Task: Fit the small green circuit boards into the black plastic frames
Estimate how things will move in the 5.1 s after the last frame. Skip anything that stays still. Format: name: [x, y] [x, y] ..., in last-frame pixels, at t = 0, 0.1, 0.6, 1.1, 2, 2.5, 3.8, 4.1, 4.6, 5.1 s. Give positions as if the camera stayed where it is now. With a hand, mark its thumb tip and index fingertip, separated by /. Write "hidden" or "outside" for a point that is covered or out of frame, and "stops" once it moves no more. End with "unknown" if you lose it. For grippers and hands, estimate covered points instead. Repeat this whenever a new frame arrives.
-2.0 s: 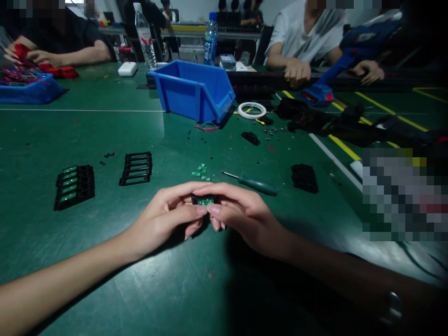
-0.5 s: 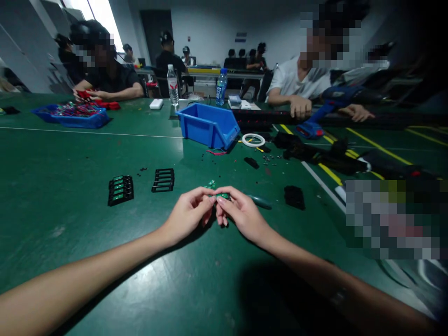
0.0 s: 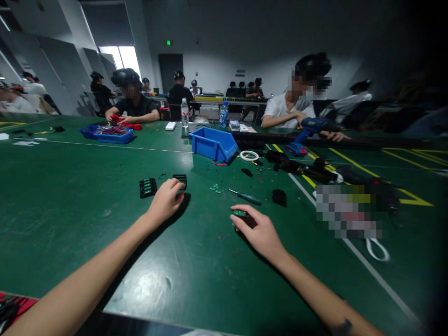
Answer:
black plastic housing with green circuit board: [240, 214] [239, 215] [231, 220] [228, 223] stops
black rectangular plastic frame: [183, 188] [180, 187] [184, 192] [205, 209] [224, 213] [224, 221] stops
left hand: [185, 194]/[189, 189] [180, 191]/[182, 189] [185, 195]/[184, 193] [205, 213]/[205, 208] [227, 221]/[230, 213] [223, 230]/[223, 222] stops
right hand: [231, 217]/[229, 211] [231, 218]/[229, 213] [228, 223]/[227, 218] [226, 229]/[225, 222] [237, 220]/[233, 213] [237, 227]/[234, 221] stops

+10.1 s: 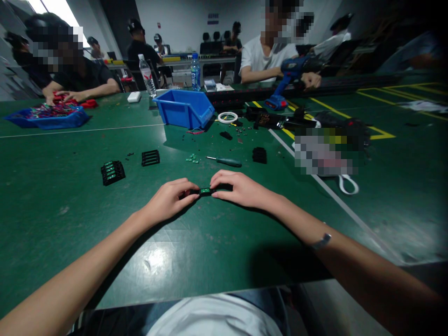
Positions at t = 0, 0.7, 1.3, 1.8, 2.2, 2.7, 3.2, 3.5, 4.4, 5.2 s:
black plastic housing with green circuit board: [205, 191] [205, 191] [205, 191] [206, 189] [206, 189] [205, 189] [205, 189] [206, 193] [197, 193] [153, 197]
black rectangular plastic frame: [204, 192] [204, 192] [204, 192] [205, 190] [204, 190] [203, 190] [203, 190] [205, 194] [197, 194] [153, 197]
left hand: [199, 197]/[201, 193] [198, 197]/[201, 193] [200, 196]/[202, 192] [201, 195]/[203, 191] [204, 198]/[203, 191] [203, 197]/[204, 192] [204, 199]/[205, 189] [203, 197]/[203, 193] [194, 198]/[195, 195] [149, 201]/[154, 196]
right hand: [215, 196]/[211, 192] [215, 196]/[210, 192] [213, 196]/[209, 191] [208, 196]/[201, 190] [207, 196]/[202, 189] [209, 193]/[202, 189] [208, 192]/[203, 189] [206, 198]/[202, 193] stops

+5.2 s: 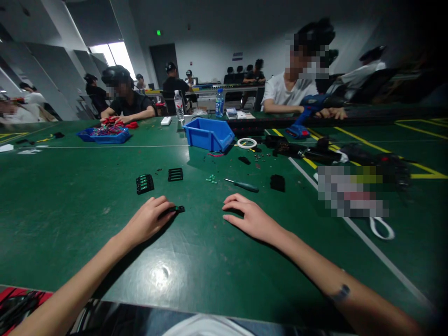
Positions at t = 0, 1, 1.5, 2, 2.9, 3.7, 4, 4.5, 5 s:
black plastic housing with green circuit board: [176, 210] [142, 193] [141, 193] [141, 193] [142, 194] [143, 191] stops
black rectangular plastic frame: [176, 210] [143, 194] [142, 194] [142, 194] [143, 195] [143, 192] stops
left hand: [174, 213]/[177, 209] [145, 196]/[148, 191] [144, 195]/[146, 191] [145, 195]/[146, 190] [144, 199]/[147, 197] [145, 198]/[148, 192] [145, 197]/[148, 191] [144, 197]/[147, 192] [178, 181]/[176, 182]
right hand: [226, 217]/[223, 212] [226, 213]/[223, 211] [226, 213]/[222, 211] [226, 213]/[222, 211] [226, 213]/[222, 211] [226, 213]/[223, 211] [226, 213]/[222, 211] [226, 213]/[222, 211] [221, 193]/[217, 189]

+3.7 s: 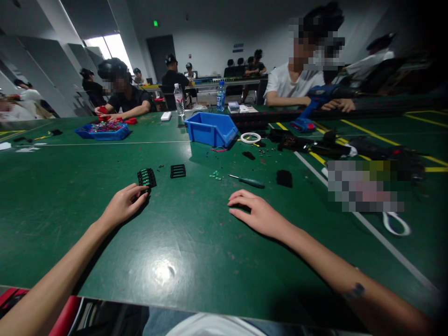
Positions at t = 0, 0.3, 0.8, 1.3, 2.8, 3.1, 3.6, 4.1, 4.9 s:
black rectangular plastic frame: [178, 175] [178, 175] [178, 175] [181, 175] [217, 187] [217, 186] [217, 185] [219, 184] [213, 175]
small green circuit board: hidden hidden hidden hidden [221, 179] [220, 178] [219, 186] [221, 194] [216, 185]
black plastic housing: hidden hidden hidden hidden hidden hidden [273, 171] [280, 176] [227, 183]
left hand: [148, 196]/[150, 189] [147, 195]/[150, 189] [147, 195]/[149, 190] [180, 178]/[178, 179] [215, 190]/[217, 187] [215, 189]/[217, 182] [212, 191]/[217, 188] [215, 196]/[221, 195] [213, 187]/[217, 186]
right hand: [232, 211]/[228, 209] [232, 211]/[228, 209] [232, 211]/[228, 209] [226, 189]/[222, 186] [227, 180]/[224, 182] [226, 180]/[223, 183] [228, 185]/[224, 181] [288, 182]/[288, 180] [235, 195]/[233, 193]

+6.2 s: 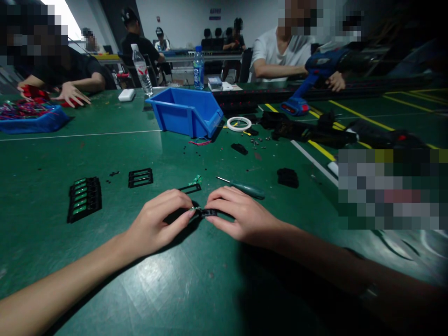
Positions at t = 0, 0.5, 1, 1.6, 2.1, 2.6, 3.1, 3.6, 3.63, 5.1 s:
small green circuit board: [196, 208] [197, 211] [199, 214] [200, 218] [203, 217] [204, 217] [211, 197] [208, 203] [208, 204] [205, 213]
left hand: [191, 215]/[197, 214] [193, 217]/[198, 214] [193, 221]/[200, 215] [194, 224]/[201, 219] [194, 226]/[205, 215] [195, 226]/[203, 217] [197, 223]/[201, 207] stops
right hand: [210, 219]/[205, 213] [209, 219]/[205, 212] [209, 220]/[204, 209] [208, 222]/[203, 217] [211, 217]/[206, 221] [209, 221]/[202, 216] [214, 198]/[211, 199] [212, 205]/[210, 206] [212, 206]/[210, 206] [210, 216]/[206, 213]

